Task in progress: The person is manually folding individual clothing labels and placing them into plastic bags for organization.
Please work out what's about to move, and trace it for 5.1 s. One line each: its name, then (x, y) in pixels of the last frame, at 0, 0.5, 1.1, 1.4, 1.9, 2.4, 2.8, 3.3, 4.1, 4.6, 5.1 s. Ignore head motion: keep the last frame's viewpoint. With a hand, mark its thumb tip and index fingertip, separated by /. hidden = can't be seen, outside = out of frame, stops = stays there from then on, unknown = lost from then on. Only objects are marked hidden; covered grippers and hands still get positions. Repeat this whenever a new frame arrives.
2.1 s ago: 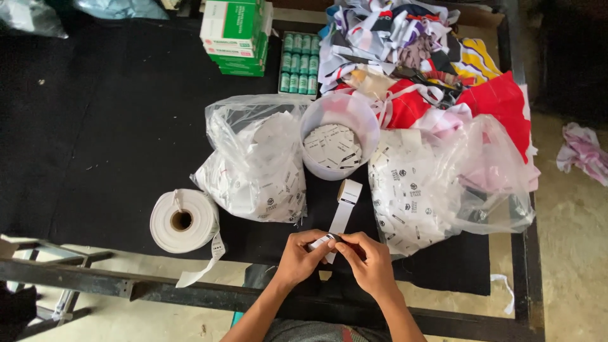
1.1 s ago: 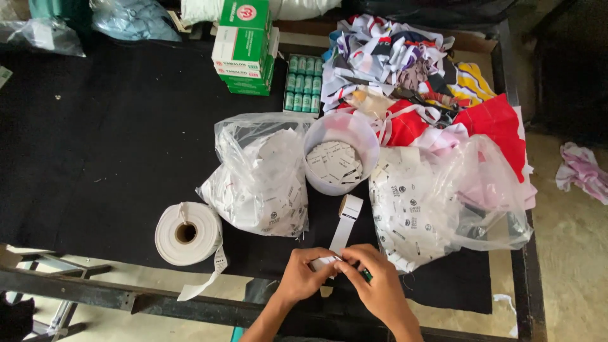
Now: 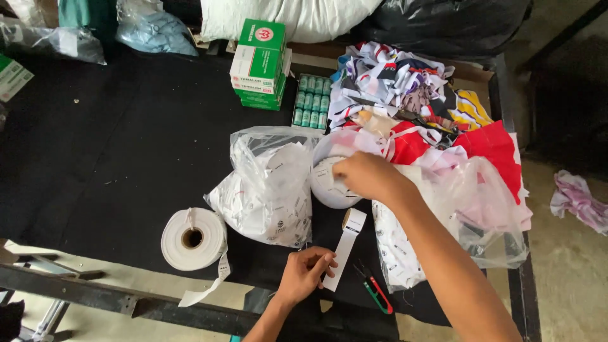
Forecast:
small roll of printed label tape: (353, 223) (353, 223) (353, 223) (353, 223) (354, 229) (355, 229) (363, 220) (369, 209) (371, 208) (368, 209) (367, 210)
left hand: (332, 251)/(337, 261) (332, 250)/(337, 257) (329, 249)/(335, 256) (311, 239)/(318, 247) (325, 250)/(331, 255) (357, 246)/(339, 223) (365, 233)/(354, 225) (365, 221)/(365, 204) (348, 227)/(356, 219) (343, 256)/(344, 235) (340, 258)/(341, 249)
right hand: (355, 169)/(341, 173) (358, 162)/(332, 159) (359, 189)/(344, 188) (332, 289)/(329, 265) (335, 302)/(331, 298) (343, 302)/(336, 299) (338, 305)/(334, 304) (344, 302)/(340, 301) (362, 283)/(353, 279) (359, 233)/(356, 228) (355, 234)/(359, 231)

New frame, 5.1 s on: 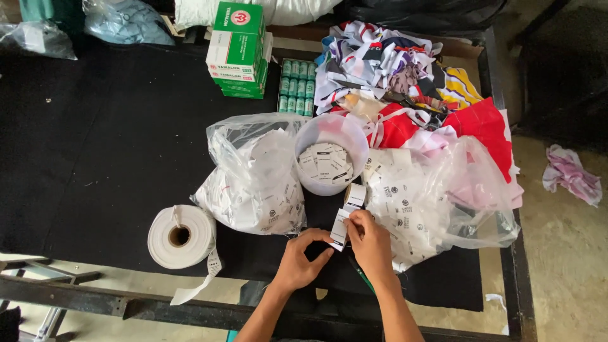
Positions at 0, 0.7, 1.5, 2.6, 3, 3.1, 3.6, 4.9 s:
right hand: (345, 223)/(350, 220) (348, 245)/(347, 239) (342, 248)/(339, 242) (341, 248)/(339, 244) (342, 248)/(339, 244) (342, 248)/(340, 245) (341, 251)/(340, 251) (339, 255)/(337, 253)

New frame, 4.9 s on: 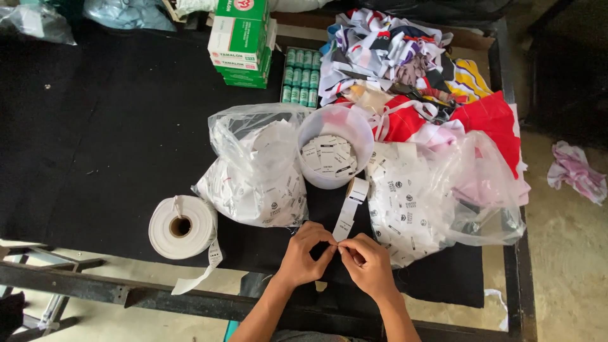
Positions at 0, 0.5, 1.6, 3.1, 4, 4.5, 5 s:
left hand: (335, 245)/(336, 243) (334, 245)/(335, 242) (334, 241)/(336, 238) (330, 235)/(333, 232) (334, 238)/(336, 227) (336, 241)/(337, 228) (337, 242)/(338, 236)

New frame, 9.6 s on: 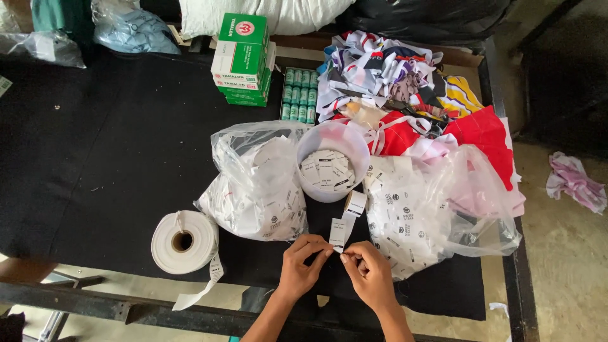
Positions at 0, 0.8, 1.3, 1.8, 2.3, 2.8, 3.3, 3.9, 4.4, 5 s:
red and green thread snips: hidden (362, 280) (362, 280) (370, 268) (376, 273) (369, 271) (360, 264) (354, 265) stops
left hand: (331, 250)/(333, 247) (337, 257)/(335, 241) (337, 251)/(339, 249) (340, 258)/(341, 257) (345, 277)/(346, 277) (345, 260)/(347, 256) (344, 265)/(346, 255) stops
right hand: (344, 256)/(345, 257) (348, 255)/(347, 253) (354, 263)/(357, 256) (371, 278)/(369, 262) (382, 271)/(371, 264) (361, 272)/(356, 257) (357, 268)/(349, 268) stops

